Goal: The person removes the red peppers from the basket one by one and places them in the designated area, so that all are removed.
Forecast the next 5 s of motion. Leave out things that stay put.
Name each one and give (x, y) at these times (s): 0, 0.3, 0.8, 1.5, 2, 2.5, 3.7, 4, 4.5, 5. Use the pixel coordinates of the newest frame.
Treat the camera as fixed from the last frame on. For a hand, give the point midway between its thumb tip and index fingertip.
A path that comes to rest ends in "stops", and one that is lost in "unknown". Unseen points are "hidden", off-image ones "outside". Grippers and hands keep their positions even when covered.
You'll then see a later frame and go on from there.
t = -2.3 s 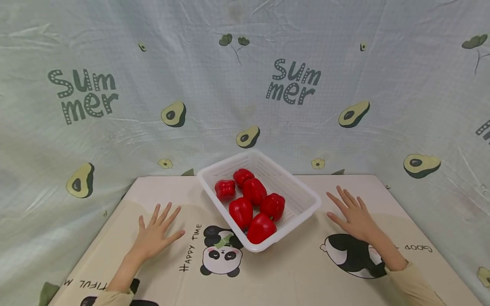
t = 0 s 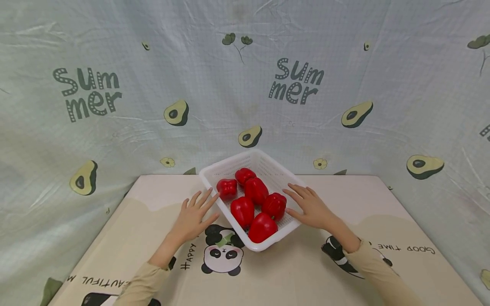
red bell pepper: (275, 206) (275, 206) (275, 206) (273, 207) (274, 208) (274, 208) (288, 196) (297, 190) (314, 180) (330, 173)
left hand: (215, 204) (219, 202) (223, 199) stops
right hand: (282, 201) (277, 200) (271, 200) (267, 211) (269, 211) (269, 212) (282, 198) (289, 191) (307, 179) (325, 171)

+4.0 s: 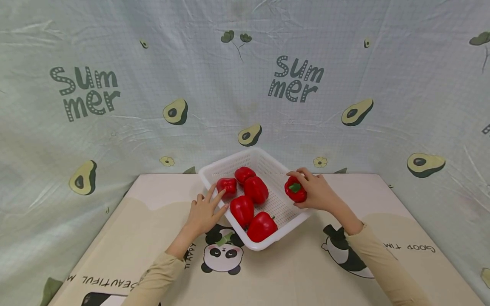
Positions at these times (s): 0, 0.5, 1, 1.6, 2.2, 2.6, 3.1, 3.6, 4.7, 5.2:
red bell pepper: (296, 189) (314, 179) (330, 172) (334, 170) (332, 178) (330, 183) stops
right hand: (289, 190) (307, 178) (325, 170) (331, 168) (330, 174) (327, 179) (323, 182) (323, 182) (288, 194) (269, 208)

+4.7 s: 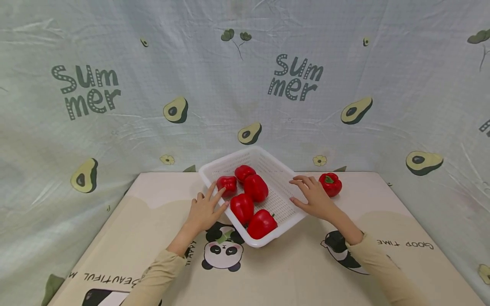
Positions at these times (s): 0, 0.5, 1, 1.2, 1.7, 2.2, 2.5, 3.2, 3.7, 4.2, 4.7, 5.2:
red bell pepper: (262, 224) (262, 224) (262, 224) (262, 224) (261, 223) (262, 221) (263, 220) (268, 208) (276, 199) (287, 192) (304, 187) (320, 188)
right hand: (287, 192) (268, 206) (257, 217) (257, 220) (259, 221) (260, 219) (260, 218) (264, 208) (270, 199) (280, 191) (298, 188) (314, 187)

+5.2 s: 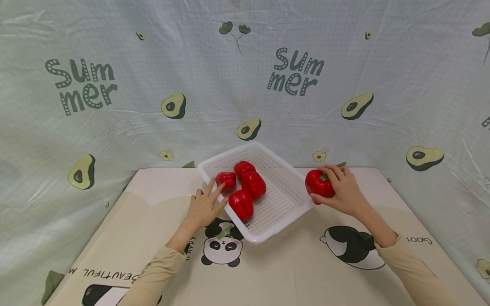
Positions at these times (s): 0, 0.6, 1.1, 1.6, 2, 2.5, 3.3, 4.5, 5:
red bell pepper: (319, 184) (341, 178) (353, 175) (355, 175) (354, 177) stops
right hand: (313, 183) (335, 176) (349, 172) (351, 171) (350, 173) (348, 178) (350, 182) (350, 179) (341, 172)

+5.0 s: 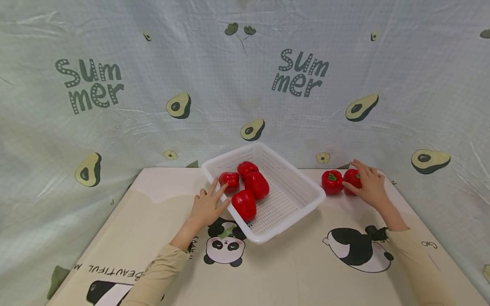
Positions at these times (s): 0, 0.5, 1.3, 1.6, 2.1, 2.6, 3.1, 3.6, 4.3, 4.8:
right hand: (345, 174) (328, 164) (282, 146) (269, 146) (256, 156) (248, 170) (250, 177) (252, 183) (253, 186) (251, 180)

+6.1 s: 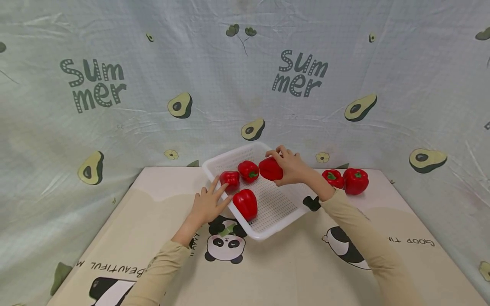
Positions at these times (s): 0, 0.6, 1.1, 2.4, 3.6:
red bell pepper: (271, 168) (293, 170) (314, 174) (343, 192) (338, 195)
right hand: (268, 169) (287, 170) (308, 173) (338, 193) (334, 194)

